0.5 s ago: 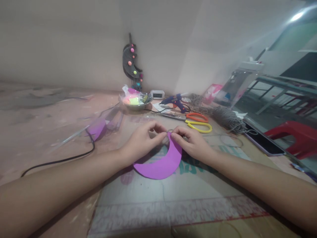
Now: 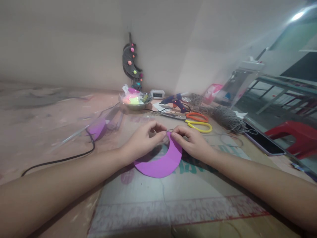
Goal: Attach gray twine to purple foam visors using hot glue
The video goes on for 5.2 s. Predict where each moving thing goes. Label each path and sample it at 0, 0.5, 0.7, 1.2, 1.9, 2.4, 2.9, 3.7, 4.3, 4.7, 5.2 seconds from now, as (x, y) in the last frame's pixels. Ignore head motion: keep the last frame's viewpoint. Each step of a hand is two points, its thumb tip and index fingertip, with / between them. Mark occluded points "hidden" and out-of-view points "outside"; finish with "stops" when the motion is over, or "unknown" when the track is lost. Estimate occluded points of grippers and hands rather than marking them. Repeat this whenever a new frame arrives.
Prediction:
purple foam crescent visor: (166, 167) (166, 168) (166, 165) (166, 165) (179, 176) (203, 175) (193, 152) (193, 156) (185, 153) (184, 150) (183, 148)
left hand: (166, 132)/(165, 131) (167, 132)/(164, 138) (168, 132)/(166, 135) (168, 131)/(164, 135) (170, 138)/(170, 136) (170, 138)/(168, 139) (168, 134)/(165, 137) (171, 137)/(171, 133) (166, 131)/(164, 136) stops
right hand: (172, 134)/(174, 141) (171, 135)/(173, 142) (172, 134)/(174, 140) (172, 133)/(174, 140) (170, 135)/(174, 143) (169, 137)/(173, 146) (170, 137)/(170, 139) (170, 142)/(172, 142) (182, 114)/(184, 119) (193, 107)/(193, 101) (174, 108)/(177, 103)

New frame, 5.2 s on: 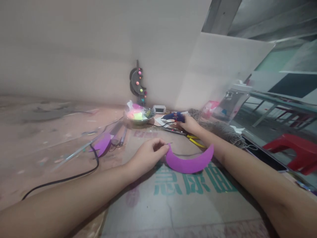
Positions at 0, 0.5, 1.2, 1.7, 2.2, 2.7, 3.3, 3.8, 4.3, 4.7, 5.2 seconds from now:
purple foam crescent visor: (188, 166) (188, 164) (185, 161) (186, 160) (185, 157) (177, 148) (176, 150) stops
blue hot glue gun: (176, 117) (197, 118) (193, 137) (191, 143) (191, 141) (218, 123) (194, 146) (192, 146) (190, 147) stops
short piece of gray twine: (169, 143) (168, 143) (164, 140) (163, 139) (163, 138) (159, 135) (161, 135) (163, 136) stops
left hand: (170, 146)/(168, 151) (170, 146)/(168, 151) (165, 142)/(162, 148) (164, 141)/(161, 146) (163, 140)/(160, 145) (159, 136)/(158, 141) (161, 137)/(160, 142) (163, 139)/(161, 144) stops
right hand: (176, 123)/(178, 118) (187, 123)/(185, 127) (185, 141)/(183, 142) (184, 146)/(184, 147) (185, 144)/(187, 147) (215, 119)/(209, 129) (190, 149)/(189, 147) unknown

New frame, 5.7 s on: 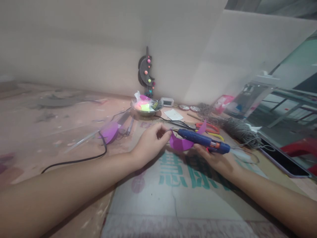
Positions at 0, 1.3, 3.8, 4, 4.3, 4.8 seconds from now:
purple foam crescent visor: (184, 145) (184, 144) (184, 143) (185, 142) (198, 146) (206, 162)
blue hot glue gun: (203, 139) (202, 139) hidden hidden (257, 95) (188, 106)
short piece of gray twine: (171, 130) (171, 128) (170, 129) (169, 128) (172, 129) (178, 136)
left hand: (171, 132)/(169, 137) (171, 132)/(169, 136) (171, 132)/(169, 137) (170, 129)/(168, 134) (176, 131)/(171, 136) (183, 140)/(175, 144)

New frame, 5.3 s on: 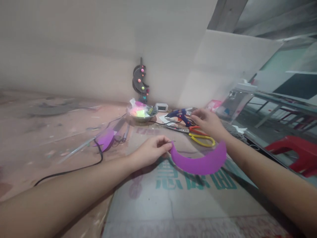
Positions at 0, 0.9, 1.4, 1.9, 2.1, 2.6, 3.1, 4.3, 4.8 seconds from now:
purple foam crescent visor: (200, 166) (197, 178) (197, 179) (197, 179) (198, 180) (197, 183) (197, 183) (194, 182) (198, 183)
short piece of gray twine: (173, 141) (175, 148) stops
left hand: (177, 145)/(171, 149) (176, 152)/(172, 156) (174, 152)/(172, 156) (174, 151)/(172, 155) (175, 151)/(173, 151) (175, 150)/(172, 150) (174, 152)/(172, 149) (171, 149)/(170, 152) (173, 151)/(170, 146)
right hand: (189, 117)/(190, 117) (176, 149)/(176, 150) (174, 151)/(177, 152) (174, 151)/(177, 152) (174, 152)/(177, 152) (174, 153)/(176, 154) (175, 152)/(176, 153) (176, 149)/(178, 152) (177, 148)/(179, 151)

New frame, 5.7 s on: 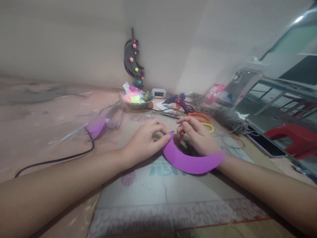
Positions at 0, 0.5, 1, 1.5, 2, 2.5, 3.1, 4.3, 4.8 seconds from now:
purple foam crescent visor: (190, 165) (191, 162) (193, 166) (192, 171) (195, 166) (186, 171) (182, 175) (181, 171) (182, 163)
scissors with orange and yellow handles: (188, 116) (188, 116) (188, 116) (188, 116) (188, 116) (188, 116) (188, 116) hidden (195, 122)
left hand: (170, 135)/(167, 139) (169, 133)/(168, 138) (170, 135)/(168, 140) (173, 139)/(169, 143) (172, 138)/(169, 142) (171, 135)/(171, 129) (170, 135)/(170, 142) (171, 134)/(169, 139) (169, 131)/(169, 134)
right hand: (181, 122)/(180, 125) (180, 122)/(182, 127) (178, 130)/(175, 128) (178, 131)/(177, 134) (179, 129)/(177, 131) (176, 133)/(176, 132) (174, 136)/(173, 131) unknown

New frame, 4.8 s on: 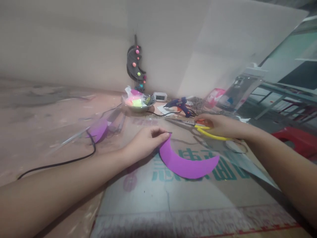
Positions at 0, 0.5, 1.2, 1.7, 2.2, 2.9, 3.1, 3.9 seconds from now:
purple foam crescent visor: (184, 169) (179, 160) (178, 163) (177, 164) (177, 165) (177, 165) (177, 168) (178, 169)
scissors with orange and yellow handles: (197, 126) (193, 129) (189, 136) (189, 137) (189, 138) (189, 138) (190, 137) (194, 136)
short piece of gray twine: (170, 133) (166, 128) hidden hidden hidden hidden hidden hidden
left hand: (171, 135)/(170, 138) (166, 129)/(163, 133) (162, 133)/(165, 131) (162, 135)/(166, 131) (162, 135)/(166, 131) (162, 135)/(167, 131) (163, 138)/(167, 132) (166, 136)/(169, 133)
right hand: (197, 131)/(194, 122) (185, 138)/(186, 122) (183, 147)/(182, 132) (183, 148)/(182, 134) (183, 148)/(182, 134) (183, 149)/(182, 135) (184, 149)/(182, 134) (189, 148)/(186, 134)

